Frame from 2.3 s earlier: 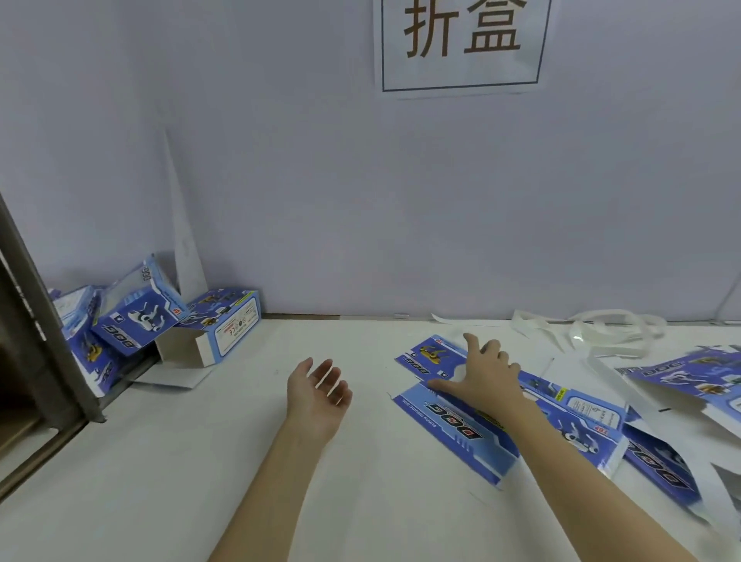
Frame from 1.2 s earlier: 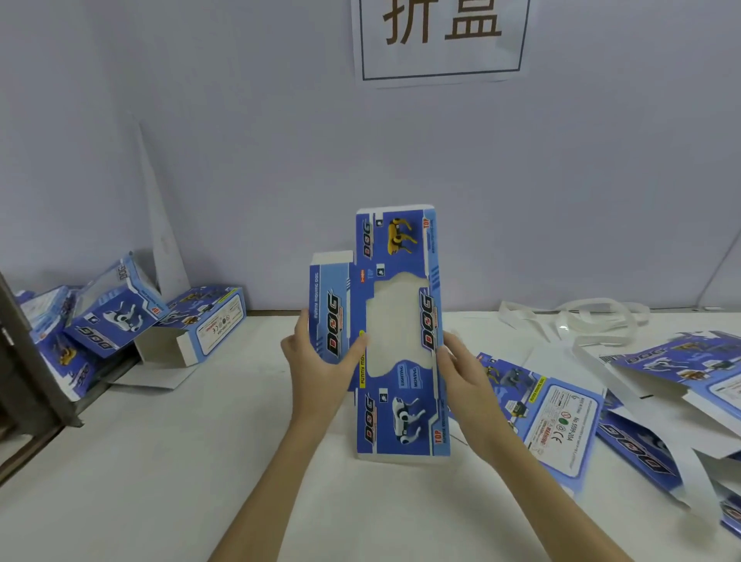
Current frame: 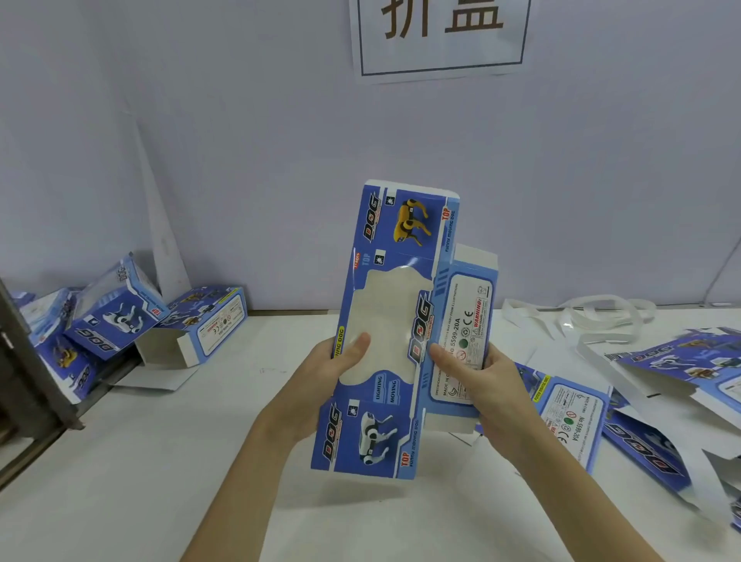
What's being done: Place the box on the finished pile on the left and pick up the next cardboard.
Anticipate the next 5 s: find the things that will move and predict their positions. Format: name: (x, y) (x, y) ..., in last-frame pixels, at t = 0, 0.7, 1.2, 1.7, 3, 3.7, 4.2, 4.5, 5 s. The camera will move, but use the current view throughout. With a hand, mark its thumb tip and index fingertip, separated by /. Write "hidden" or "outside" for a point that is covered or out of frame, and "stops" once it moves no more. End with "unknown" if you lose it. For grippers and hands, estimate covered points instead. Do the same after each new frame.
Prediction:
blue robot dog toy box: (399, 330) (408, 324) (452, 319) (421, 335) (425, 363) (433, 370) (423, 368) (431, 369) (425, 365)
left hand: (369, 332)/(371, 344) (378, 328)/(352, 294) (411, 329)/(420, 298) (383, 321)/(365, 293) (387, 312)/(369, 296) (406, 314)/(385, 297) (386, 322)/(382, 305) (393, 336)/(388, 311) (375, 293)/(382, 279)
right hand: (435, 351)/(444, 336) (427, 347)/(460, 307) (434, 343)/(436, 315) (455, 337)/(441, 327) (443, 334)/(467, 294) (501, 321)/(472, 296) (431, 321)/(447, 300) (502, 356)/(469, 306) (498, 307)/(472, 282)

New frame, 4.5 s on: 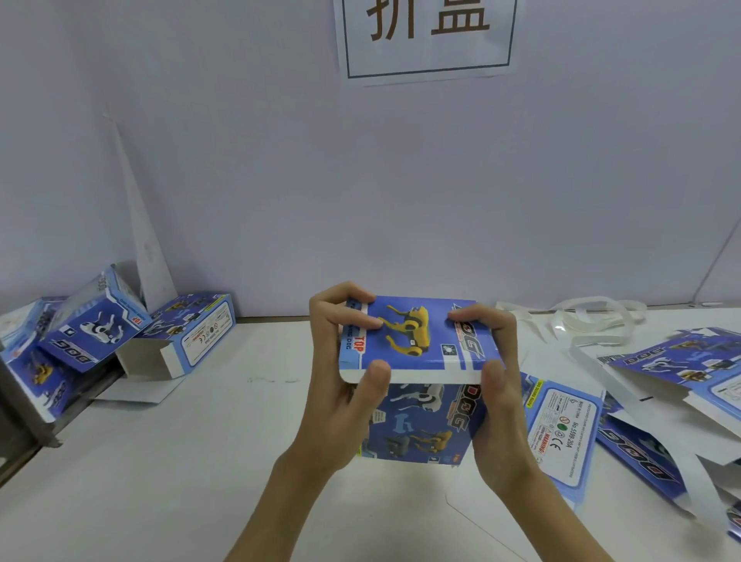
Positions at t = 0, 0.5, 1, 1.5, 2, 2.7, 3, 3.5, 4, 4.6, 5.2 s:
blue robot dog toy box: (417, 382) (411, 379) (403, 374) (410, 375) (407, 377) (378, 391) (370, 393) (370, 393) (361, 381) (404, 362) (401, 342)
left hand: (376, 348)/(373, 321) (357, 304)/(366, 288) (355, 301)/(365, 293) (365, 304)/(353, 292) (359, 316)/(353, 293) (404, 382)/(388, 298) (383, 365)/(385, 296) (383, 354)/(383, 296) (372, 333)/(381, 285) (346, 307)/(357, 280) (351, 310)/(350, 280)
right hand: (489, 371)/(457, 315) (485, 318)/(459, 290) (441, 338)/(466, 277) (465, 331)/(463, 307) (459, 333)/(443, 309) (408, 362)/(411, 336) (411, 360)/(399, 333) (405, 368)/(392, 333) (391, 369)/(410, 302) (447, 328)/(454, 304) (415, 362)/(452, 276)

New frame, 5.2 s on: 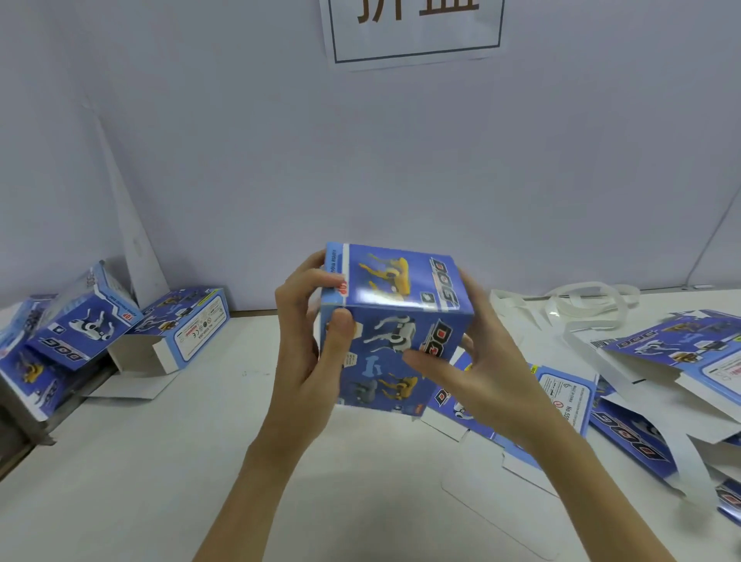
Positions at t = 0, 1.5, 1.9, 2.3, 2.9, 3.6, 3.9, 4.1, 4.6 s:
blue robot dog toy box: (391, 330) (393, 378) (383, 353) (389, 374) (394, 380) (393, 385) (392, 389) (383, 383) (398, 373)
left hand: (339, 299)/(337, 268) (392, 359)/(358, 312) (337, 318)/(349, 286) (381, 343)/(332, 287) (377, 333)/(342, 317) (366, 339)/(354, 319) (358, 325)/(359, 314) (357, 320)/(326, 299) (372, 324)/(374, 308)
right hand: (406, 350)/(442, 263) (404, 356)/(428, 313) (376, 368)/(402, 305) (410, 350)/(428, 302) (409, 352)/(430, 310) (420, 358)/(427, 319) (435, 332)/(426, 321) (423, 341)/(437, 294) (435, 328)/(414, 307)

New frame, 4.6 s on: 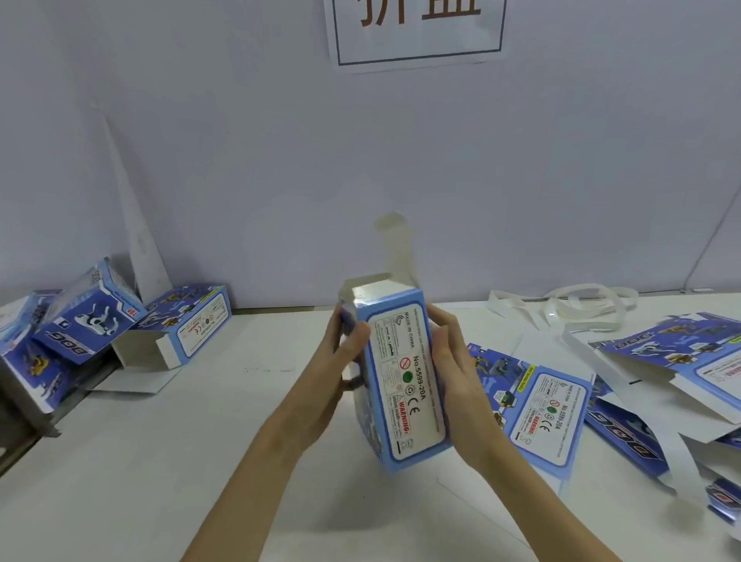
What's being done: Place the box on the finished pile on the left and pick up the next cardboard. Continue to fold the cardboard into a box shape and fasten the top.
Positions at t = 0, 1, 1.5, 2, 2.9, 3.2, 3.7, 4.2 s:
blue robot dog toy box: (397, 371) (340, 327) (135, 237) (210, 301) stops
blue robot dog toy box: (527, 406) (527, 406) (527, 406) (527, 406) (502, 404) (443, 418) (420, 396) (409, 333)
left hand: (371, 321)/(373, 306) (257, 314)/(293, 319) (244, 362)/(282, 353) (284, 356)/(305, 357) (365, 364)/(363, 372) (430, 412)/(390, 368) (398, 388)/(364, 364) (397, 343)/(346, 308)
right hand: (433, 326)/(413, 305) (382, 357)/(387, 342) (171, 254)/(205, 249) (296, 327)/(273, 326) (429, 367)/(455, 344) (446, 353)/(454, 330) (454, 369)/(451, 367) (435, 310)/(431, 302)

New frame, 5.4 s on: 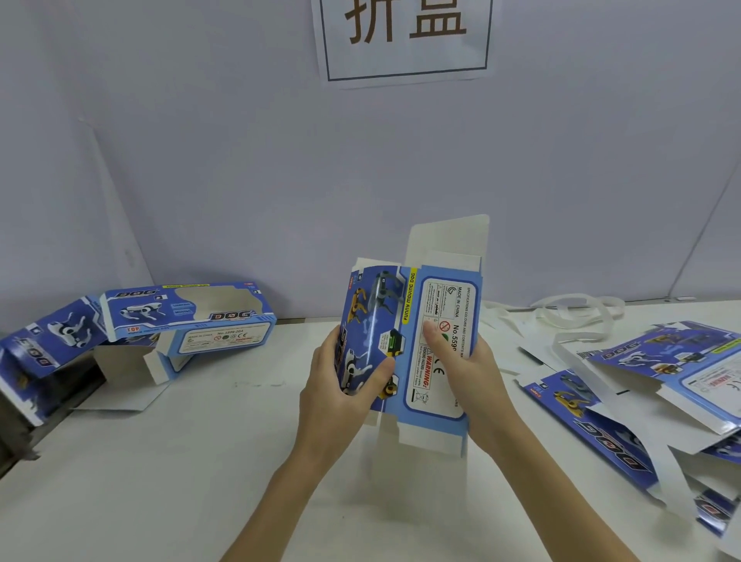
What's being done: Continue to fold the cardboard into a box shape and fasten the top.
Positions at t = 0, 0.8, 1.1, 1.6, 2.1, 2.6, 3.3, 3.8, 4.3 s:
blue robot dog toy box: (408, 342) (389, 355) (386, 347) (386, 348) (385, 355) (364, 346) (371, 342) (354, 359) (357, 381)
left hand: (388, 363)/(351, 325) (406, 368)/(353, 312) (375, 352)/(330, 324) (364, 336)/(348, 319) (414, 375)/(374, 300) (378, 378)/(381, 357) (349, 344)/(358, 338) (354, 338)/(297, 283) (349, 328)/(303, 271)
right hand: (428, 322)/(429, 314) (396, 342)/(379, 326) (407, 339)/(419, 320) (391, 340)/(420, 320) (403, 326)/(403, 298) (379, 340)/(397, 308) (409, 320)/(414, 299) (375, 366)/(410, 291) (390, 345)/(418, 274)

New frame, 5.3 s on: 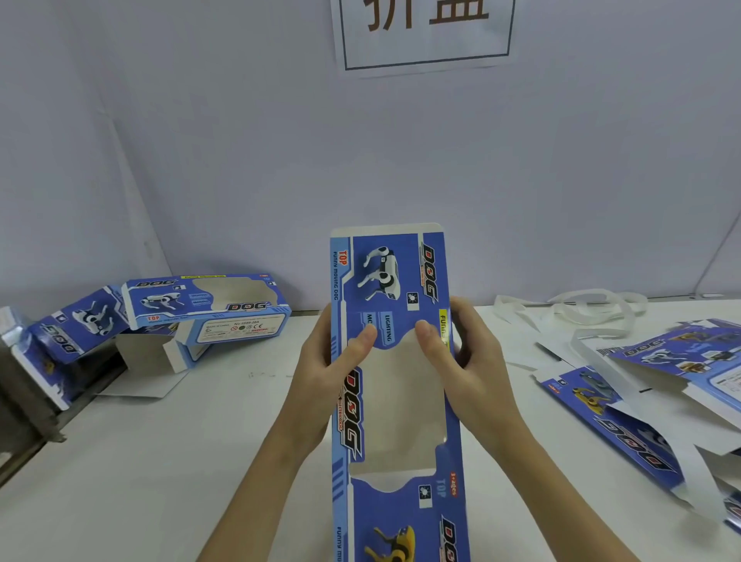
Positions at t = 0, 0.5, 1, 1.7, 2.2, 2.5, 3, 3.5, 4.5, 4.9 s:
blue robot dog toy box: (394, 400) (379, 383) (404, 341) (413, 323) (379, 346) (371, 355) (379, 354) (379, 348) (386, 349) (378, 354)
left hand: (372, 328)/(364, 300) (334, 305)/(332, 293) (392, 325)/(315, 271) (414, 352)/(356, 288) (347, 306)/(327, 272) (336, 310)/(308, 282) (349, 298)/(296, 253) (336, 306)/(332, 284) (353, 311)/(353, 280) (333, 301)/(334, 279)
right hand: (422, 329)/(426, 307) (393, 348)/(416, 287) (397, 341)/(432, 271) (422, 320)/(484, 248) (424, 324)/(432, 274) (419, 327)/(417, 281) (426, 320)/(461, 268) (419, 341)/(420, 293) (451, 316)/(435, 289) (442, 310)/(417, 283)

